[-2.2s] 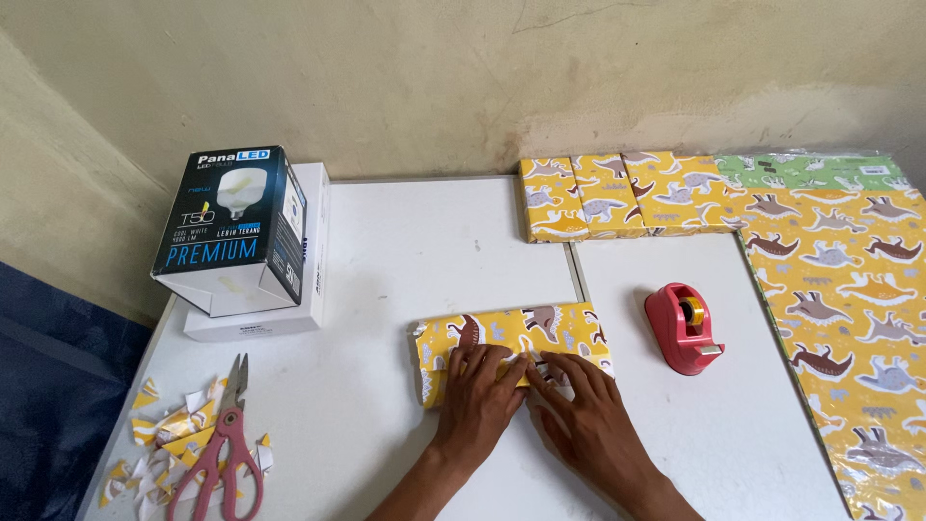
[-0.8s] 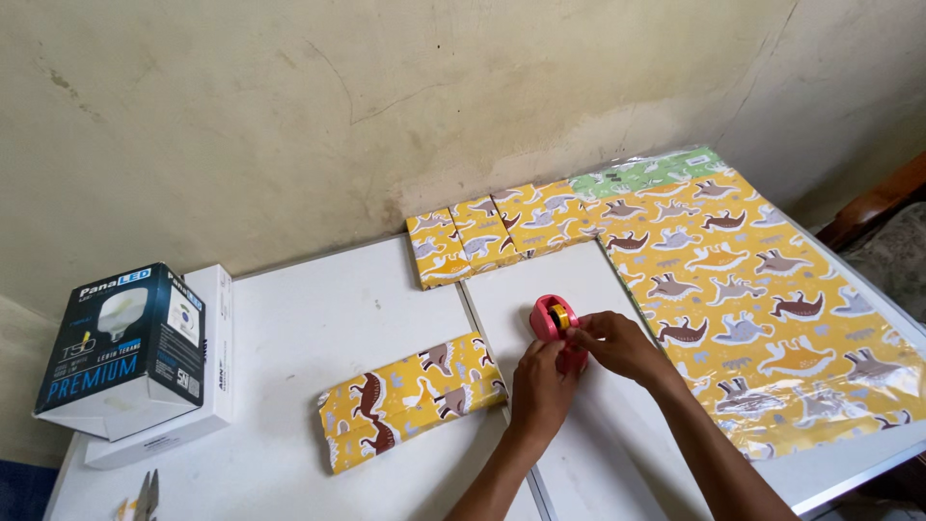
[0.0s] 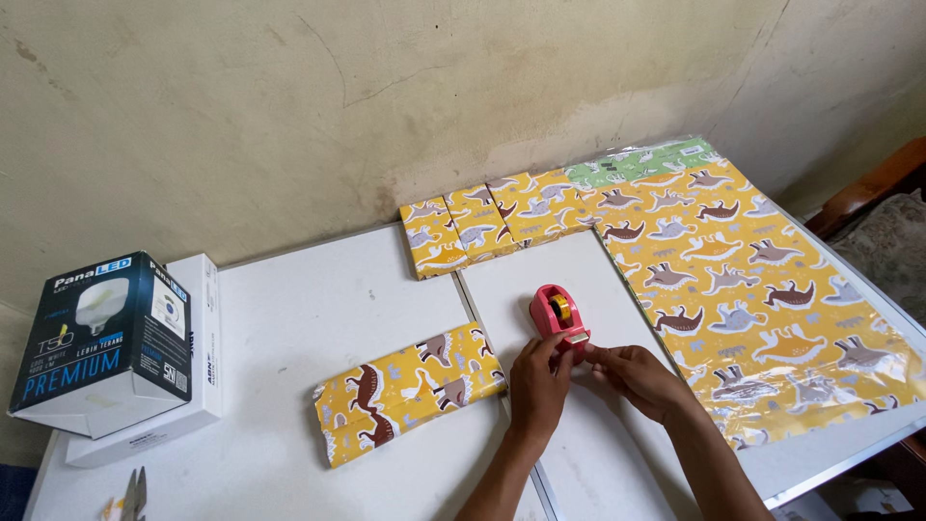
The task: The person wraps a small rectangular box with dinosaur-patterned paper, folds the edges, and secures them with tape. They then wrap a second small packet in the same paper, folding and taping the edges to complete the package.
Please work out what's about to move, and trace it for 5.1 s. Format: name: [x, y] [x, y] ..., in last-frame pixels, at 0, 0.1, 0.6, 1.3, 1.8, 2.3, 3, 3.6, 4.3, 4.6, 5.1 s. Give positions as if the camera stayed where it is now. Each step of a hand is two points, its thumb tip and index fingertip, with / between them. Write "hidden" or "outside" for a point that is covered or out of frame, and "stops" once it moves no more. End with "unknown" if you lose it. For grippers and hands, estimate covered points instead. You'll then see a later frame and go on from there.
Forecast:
piece of clear tape: [583, 343] [583, 343] [583, 345] [581, 347] [556, 359] [463, 374] [462, 383] [462, 381] [460, 379] [459, 380] [452, 384]
left hand: [570, 352]/[565, 331] [569, 352]/[565, 332] [570, 352]/[564, 332] [568, 351]/[564, 333] [539, 340]/[544, 327] [463, 365]/[463, 364] [463, 375]/[461, 373] [464, 374]/[459, 370] [461, 373]/[456, 365] [459, 373]/[454, 365] [451, 374]/[449, 365]
right hand: [599, 351]/[583, 355] [597, 350]/[584, 356] [598, 352]/[583, 356] [591, 348]/[585, 353] [579, 359]/[566, 362] [478, 377]/[467, 382] [473, 383]/[463, 393] [469, 390]/[463, 405] [469, 385]/[465, 402] [468, 386]/[461, 402] [465, 383]/[458, 397]

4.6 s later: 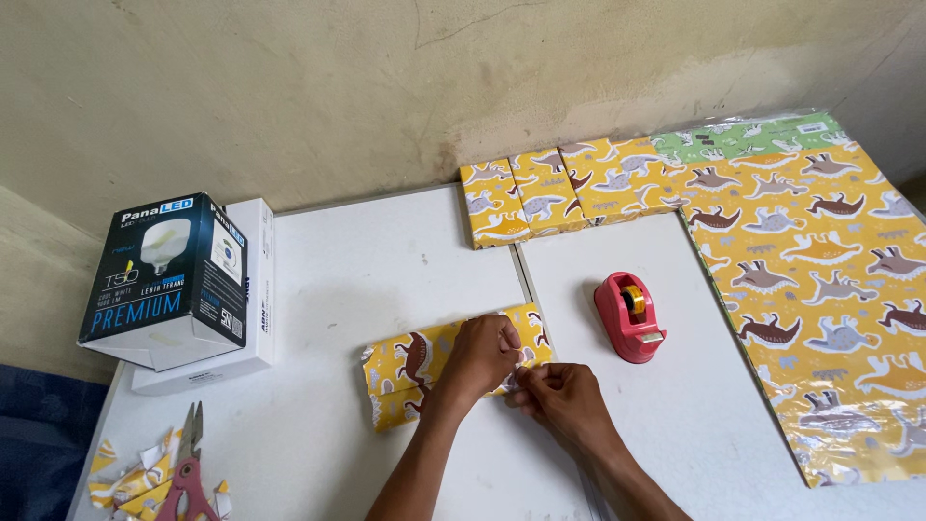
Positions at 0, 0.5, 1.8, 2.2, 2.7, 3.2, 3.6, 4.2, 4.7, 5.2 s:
piece of clear tape: [517, 362] [509, 365] [494, 376] [494, 374] [494, 375] [492, 376] [492, 379] hidden hidden hidden
left hand: [518, 354]/[513, 345] [509, 355]/[507, 344] [486, 385]/[489, 368] [480, 401]/[480, 367] [480, 399]/[481, 373] [475, 399]/[478, 379] [474, 397]/[477, 372] [474, 404]/[492, 362] [475, 403]/[490, 362] [474, 399]/[484, 358]
right hand: [526, 369]/[515, 385] [523, 367]/[514, 380] [508, 396]/[509, 375] [508, 399]/[511, 376] [506, 401]/[507, 379] [507, 398]/[512, 382] [505, 392]/[507, 385] [505, 374]/[495, 386] [514, 379]/[502, 385] [508, 409]/[498, 373]

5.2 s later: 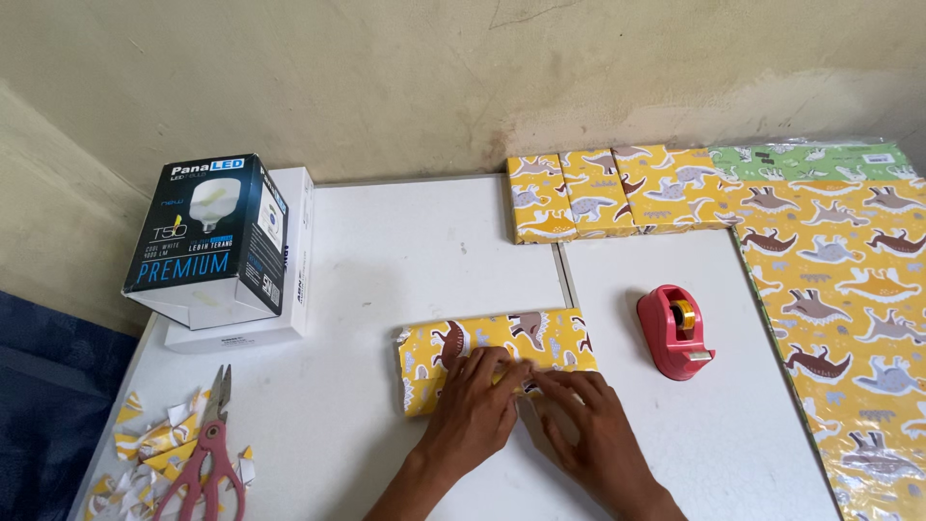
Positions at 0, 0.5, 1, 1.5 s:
box wrapped in yellow dinosaur paper: [496, 360] [495, 368] [499, 381] [505, 370]
left hand: [510, 401]/[526, 361] [516, 404]/[517, 377] [484, 388]/[490, 369] [492, 373]/[494, 337]
right hand: [546, 416]/[539, 379] [562, 434]/[536, 383] [658, 399]/[661, 357] [723, 334]/[717, 329]

